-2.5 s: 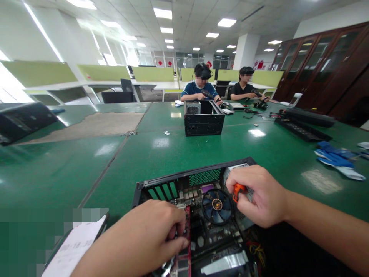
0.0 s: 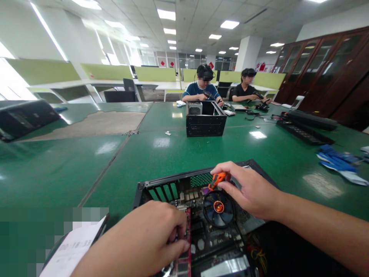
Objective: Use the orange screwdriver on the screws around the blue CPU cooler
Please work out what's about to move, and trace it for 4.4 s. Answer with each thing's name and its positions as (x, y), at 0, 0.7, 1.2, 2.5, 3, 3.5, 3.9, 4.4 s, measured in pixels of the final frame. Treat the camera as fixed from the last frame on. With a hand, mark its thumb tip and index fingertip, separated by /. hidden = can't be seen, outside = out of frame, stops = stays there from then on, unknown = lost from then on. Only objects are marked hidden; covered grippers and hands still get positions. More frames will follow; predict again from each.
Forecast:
orange screwdriver: (217, 180) (213, 182) (220, 207) (219, 205) (223, 196) (240, 189) (241, 192) (240, 193)
left hand: (178, 247)/(175, 251) (179, 247)/(174, 252) (179, 250)/(174, 251) (170, 248)/(168, 252) (176, 246)/(171, 251) stops
right hand: (220, 182)/(210, 176) (219, 182)/(200, 172) (222, 206)/(212, 203) (212, 213)/(213, 200) (221, 196)/(210, 188) (236, 180)/(227, 186) (237, 184)/(230, 192) (236, 185)/(230, 195)

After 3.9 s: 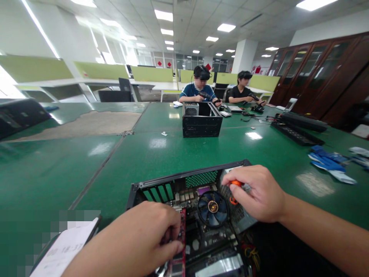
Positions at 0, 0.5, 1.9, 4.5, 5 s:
orange screwdriver: (235, 192) (233, 193) (220, 186) (213, 187) (214, 186)
right hand: (231, 184)/(223, 192) (230, 185)/(223, 195) (219, 186)/(213, 184) (215, 189)/(209, 184) (216, 188)/(206, 186)

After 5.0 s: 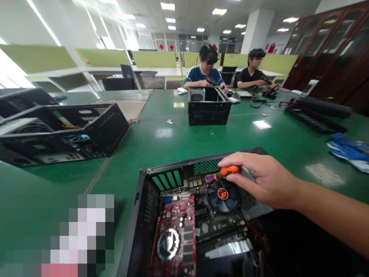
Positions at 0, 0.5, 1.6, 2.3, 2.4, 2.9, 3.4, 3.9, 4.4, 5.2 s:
orange screwdriver: (225, 172) (229, 186) (230, 188) (247, 184) (247, 184) (250, 181) (233, 173) (221, 167) (221, 170) (216, 185)
right hand: (227, 175)/(216, 172) (229, 190)/(219, 184) (234, 189)/(215, 179) (251, 186)/(239, 190) (250, 188)/(238, 190) (240, 174)/(228, 170) (234, 175)/(226, 165) (225, 167)/(214, 162) (214, 171)/(210, 166) (212, 188)/(201, 184)

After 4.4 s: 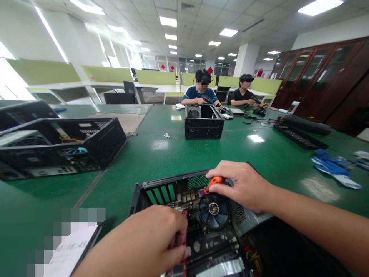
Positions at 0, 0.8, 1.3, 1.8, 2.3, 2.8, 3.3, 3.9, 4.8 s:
orange screwdriver: (213, 183) (207, 198) (207, 198) (208, 200) (208, 199) (209, 203) (232, 195) (231, 196) (234, 198)
right hand: (207, 185)/(203, 180) (204, 201)/(194, 197) (203, 201)/(195, 198) (204, 203)/(194, 201) (203, 203)/(194, 199) (214, 205)/(194, 204) (234, 198)/(218, 197) (234, 198)/(222, 199) (233, 199)/(228, 202)

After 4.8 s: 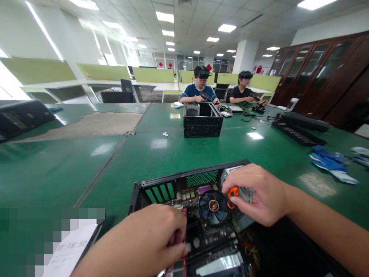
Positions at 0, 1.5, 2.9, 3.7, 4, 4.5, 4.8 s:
orange screwdriver: (232, 196) (213, 176) (211, 180) (212, 195) (210, 196) (216, 202) (215, 199)
right hand: (232, 198)/(227, 201) (216, 177)/(202, 171) (205, 182)/(203, 176) (211, 196)/(199, 187) (209, 198)/(198, 190) (204, 222)/(211, 200) (217, 202)/(199, 195)

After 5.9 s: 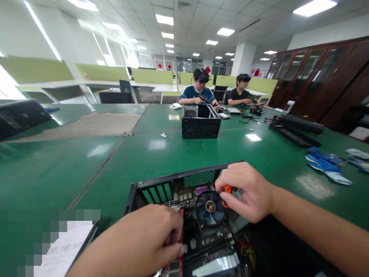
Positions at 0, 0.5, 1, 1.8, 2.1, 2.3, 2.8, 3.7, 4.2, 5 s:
orange screwdriver: (227, 194) (227, 195) (230, 194) (225, 192) (226, 191) (222, 188) (211, 177) (204, 180) (204, 182) (207, 179)
right hand: (221, 195)/(220, 199) (222, 197)/(221, 201) (219, 197)/(226, 202) (229, 199)/(215, 189) (220, 200)/(222, 198) (216, 192)/(217, 184) (208, 183)/(213, 165) (206, 182)/(192, 175) (206, 184)/(191, 178) (205, 180)/(195, 173)

